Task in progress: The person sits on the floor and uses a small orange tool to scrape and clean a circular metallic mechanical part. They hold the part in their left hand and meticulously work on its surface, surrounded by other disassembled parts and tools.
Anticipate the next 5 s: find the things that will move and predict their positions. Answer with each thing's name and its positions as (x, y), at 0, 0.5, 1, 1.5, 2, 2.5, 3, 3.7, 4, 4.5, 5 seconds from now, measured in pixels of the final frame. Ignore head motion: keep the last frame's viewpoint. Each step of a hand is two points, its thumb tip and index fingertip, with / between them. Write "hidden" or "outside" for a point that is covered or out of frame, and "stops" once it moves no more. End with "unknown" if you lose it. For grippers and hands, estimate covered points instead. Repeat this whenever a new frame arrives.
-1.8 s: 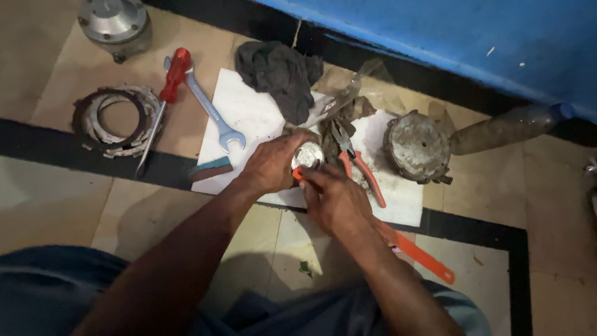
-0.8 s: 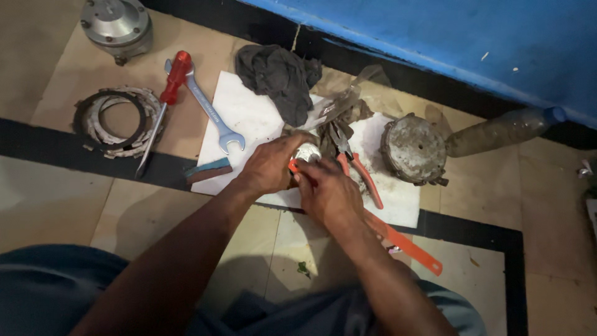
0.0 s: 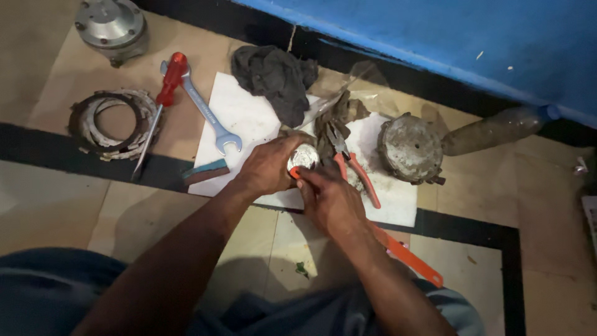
orange hacksaw blade: (385, 239) (379, 241) (383, 245) (377, 241) (397, 226) (393, 240) (381, 243) (387, 241) (384, 244) (379, 236) (389, 229)
left hand: (304, 179)/(309, 140) (306, 177)/(310, 140) (305, 176)/(309, 139) (308, 173)/(309, 136) (307, 188)/(309, 140) (302, 178)/(297, 143) (299, 181)/(297, 143) (299, 180)/(296, 147) (299, 178)/(298, 144) (301, 174)/(300, 143) (303, 183)/(291, 141)
right hand: (300, 183)/(297, 171) (301, 181)/(300, 168) (300, 180)/(299, 167) (301, 173)/(301, 161) (311, 181)/(313, 165) (299, 188)/(300, 177) (299, 187)/(299, 176) (297, 185)/(296, 173) (296, 183)/(298, 172) (298, 181)/(299, 168) (305, 185)/(306, 170)

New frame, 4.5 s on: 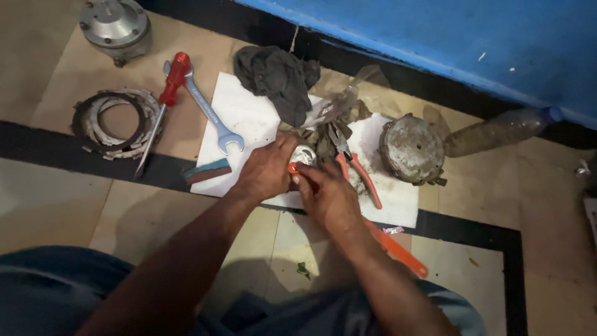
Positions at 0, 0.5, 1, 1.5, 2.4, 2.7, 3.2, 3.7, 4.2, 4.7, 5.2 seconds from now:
orange hacksaw blade: (379, 235) (388, 228) (385, 244) (379, 243) (375, 220) (384, 231) (385, 222) (387, 216) (390, 200) (384, 200) (380, 191)
left hand: (301, 173)/(300, 142) (303, 182)/(291, 140) (299, 186)/(300, 144) (293, 183)/(300, 143) (256, 156)/(257, 119) (251, 118)/(249, 81) (261, 106)/(254, 80) (275, 101)/(261, 92) (288, 187)/(297, 136) (311, 182)/(287, 141) (303, 181)/(297, 140)
right hand: (298, 179)/(299, 167) (305, 184)/(306, 169) (295, 183)/(297, 171) (293, 179)/(294, 169) (278, 171)/(278, 162) (290, 183)/(287, 173) (288, 182)/(287, 173) (294, 178)/(294, 168) (318, 167)/(319, 147) (317, 173)/(315, 152) (314, 162)/(315, 145)

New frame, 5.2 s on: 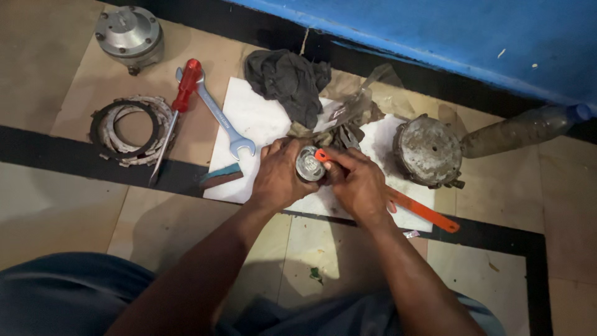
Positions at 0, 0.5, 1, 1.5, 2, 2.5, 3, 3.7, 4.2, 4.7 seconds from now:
orange hacksaw blade: (394, 194) (392, 194) (393, 200) (393, 198) (392, 200) (394, 195) (393, 202) (391, 200) (346, 145) (395, 232)
right hand: (325, 165)/(325, 148) (327, 167)/(325, 150) (324, 169)/(323, 154) (325, 168)/(322, 153) (324, 169)/(321, 156) (324, 165)/(322, 151) (321, 168)/(319, 154) (321, 168)/(318, 153) (339, 152)/(339, 139) (311, 182)/(313, 170)

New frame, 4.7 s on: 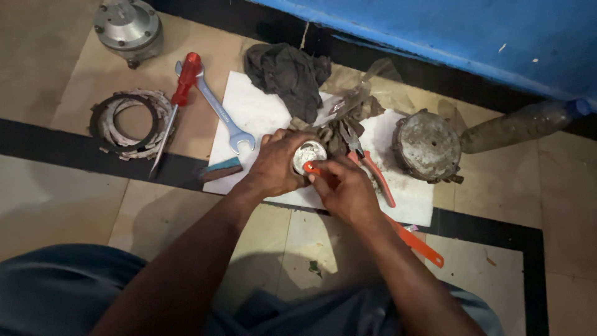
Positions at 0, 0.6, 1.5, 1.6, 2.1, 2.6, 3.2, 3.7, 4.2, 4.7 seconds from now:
left hand: (309, 182)/(315, 144) (309, 176)/(314, 139) (309, 173)/(314, 136) (310, 173)/(315, 138) (309, 171)/(315, 135) (307, 173)/(314, 137) (310, 172)/(316, 135) (317, 171)/(317, 136) stops

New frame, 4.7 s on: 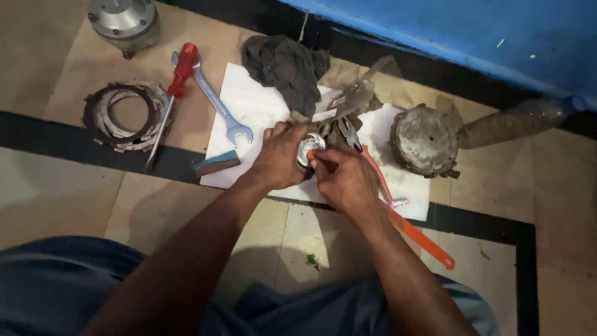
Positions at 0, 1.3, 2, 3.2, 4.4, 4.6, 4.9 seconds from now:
orange hacksaw blade: (394, 217) (397, 194) (395, 200) (393, 204) (408, 202) (394, 185) (393, 174)
right hand: (315, 166)/(315, 157) (328, 160)/(329, 147) (329, 165)/(330, 151) (328, 161)/(328, 148) (335, 162)/(334, 146) (328, 154)/(326, 139) (326, 150)/(323, 139)

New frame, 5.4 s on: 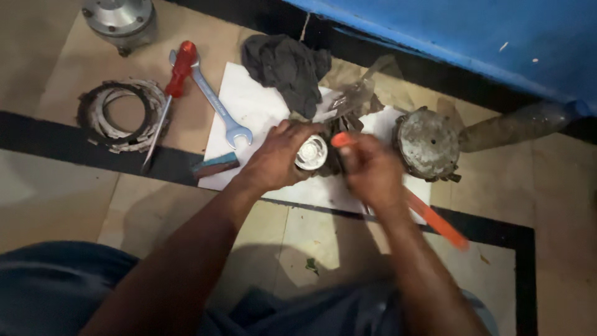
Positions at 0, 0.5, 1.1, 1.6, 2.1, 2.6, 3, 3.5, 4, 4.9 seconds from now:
orange hacksaw blade: (413, 202) (412, 217) (434, 278) (403, 222) (413, 257) (425, 231) (399, 210) (448, 224) (458, 259) (393, 219)
red-handled screwdriver: (171, 96) (171, 96) (171, 96) (171, 96) (171, 96) (171, 96) (171, 96) (171, 96) (173, 92) (238, 42)
red-handled pliers: (368, 148) (368, 148) (368, 148) (368, 148) (368, 148) (368, 148) (368, 148) (364, 151) (365, 161) (453, 135)
left hand: (310, 177)/(323, 131) (303, 173)/(332, 139) (319, 172)/(325, 139) (319, 171)/(325, 136) (315, 176)/(321, 135) (317, 175)/(325, 136) (314, 176)/(320, 136) (312, 170)/(320, 123) (173, 103)/(150, 89) (276, 53)/(265, 48)
right hand: (344, 152)/(346, 140) (331, 176)/(337, 167) (328, 167)/(331, 166) (325, 161)/(330, 156) (322, 158)/(326, 155) (328, 162)/(332, 161) (317, 157)/(323, 150) (350, 163)/(359, 171) (344, 171)/(349, 171) (421, 124)/(423, 120)

